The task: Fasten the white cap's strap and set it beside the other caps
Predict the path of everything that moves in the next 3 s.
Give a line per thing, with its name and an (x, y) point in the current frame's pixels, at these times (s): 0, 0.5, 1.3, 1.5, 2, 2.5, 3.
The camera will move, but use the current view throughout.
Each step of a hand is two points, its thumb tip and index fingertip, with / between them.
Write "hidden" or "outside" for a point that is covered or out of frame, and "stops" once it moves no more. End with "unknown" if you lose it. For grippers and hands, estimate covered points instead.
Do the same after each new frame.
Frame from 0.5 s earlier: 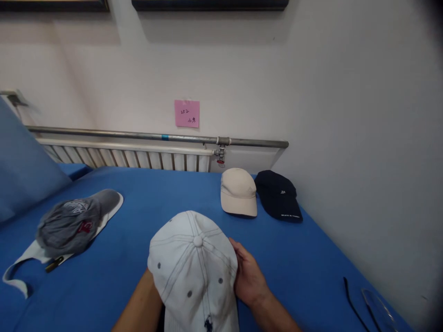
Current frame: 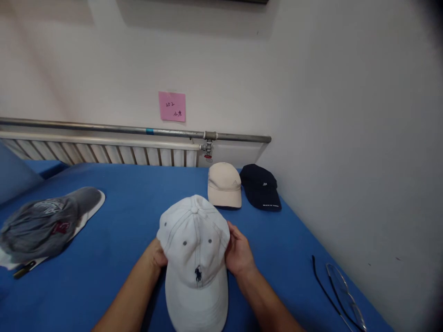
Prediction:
white baseball cap with navy logo: (196, 258) (205, 237) (179, 222) (177, 222) (176, 215) (170, 223) (180, 218)
left hand: (184, 219)/(192, 220) (180, 215)/(184, 212) (158, 210)/(159, 207) (154, 210)/(154, 207) (151, 208)/(155, 203) (148, 212)/(153, 199) (156, 210)/(161, 198)
right hand: (225, 221)/(222, 220) (230, 214)/(226, 213) (205, 230)/(204, 228) unknown

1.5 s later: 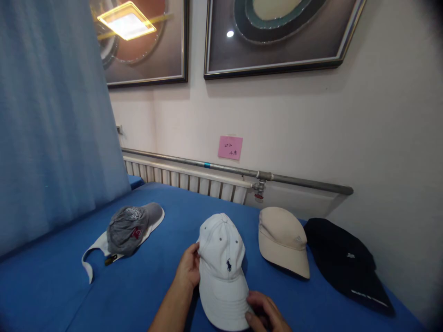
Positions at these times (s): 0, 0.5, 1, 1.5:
left hand: (203, 243)/(204, 240) (203, 241)/(208, 237) (197, 244)/(202, 230) (205, 245)/(212, 233)

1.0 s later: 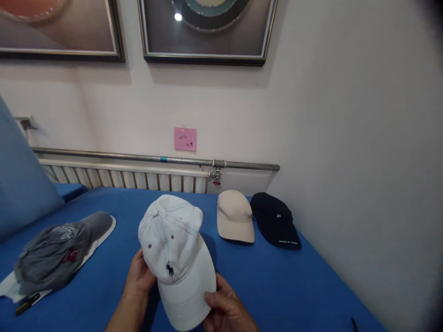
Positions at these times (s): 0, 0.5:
white baseball cap with navy logo: (176, 258) (188, 253)
left hand: (155, 244)/(161, 228) (163, 242)/(170, 228)
right hand: (204, 295)/(197, 278) (212, 278)/(207, 265)

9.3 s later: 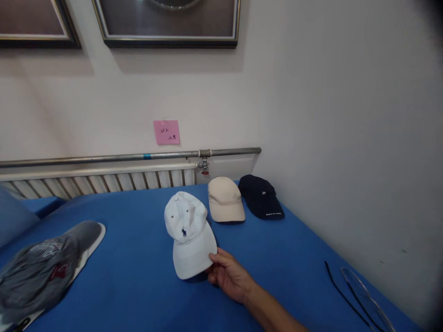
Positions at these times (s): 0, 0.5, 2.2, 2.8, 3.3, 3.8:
white baseball cap with navy logo: (189, 234) (193, 231) (158, 278) (166, 268) (179, 246) (179, 247)
right hand: (208, 254)/(206, 251) (211, 252)/(208, 246) (197, 285)/(192, 278) (203, 273)/(197, 265) (208, 260)/(206, 252) (209, 257)/(206, 250)

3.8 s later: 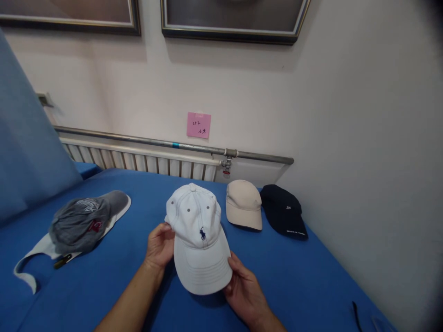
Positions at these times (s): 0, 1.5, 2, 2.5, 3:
white baseball cap with navy logo: (197, 236) (209, 195) (206, 197) (204, 197) (207, 200)
right hand: (225, 255)/(222, 247) (217, 212)/(220, 211) (215, 214)/(218, 211) (212, 213)/(215, 210) (219, 217)/(220, 211)

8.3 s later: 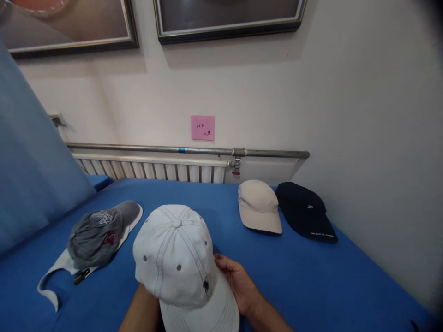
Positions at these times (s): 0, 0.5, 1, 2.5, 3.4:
white baseball cap with navy logo: (181, 267) (196, 257) (216, 229) (212, 229) (217, 201)
right hand: (215, 264)/(215, 261) (220, 253)/(220, 252) unknown

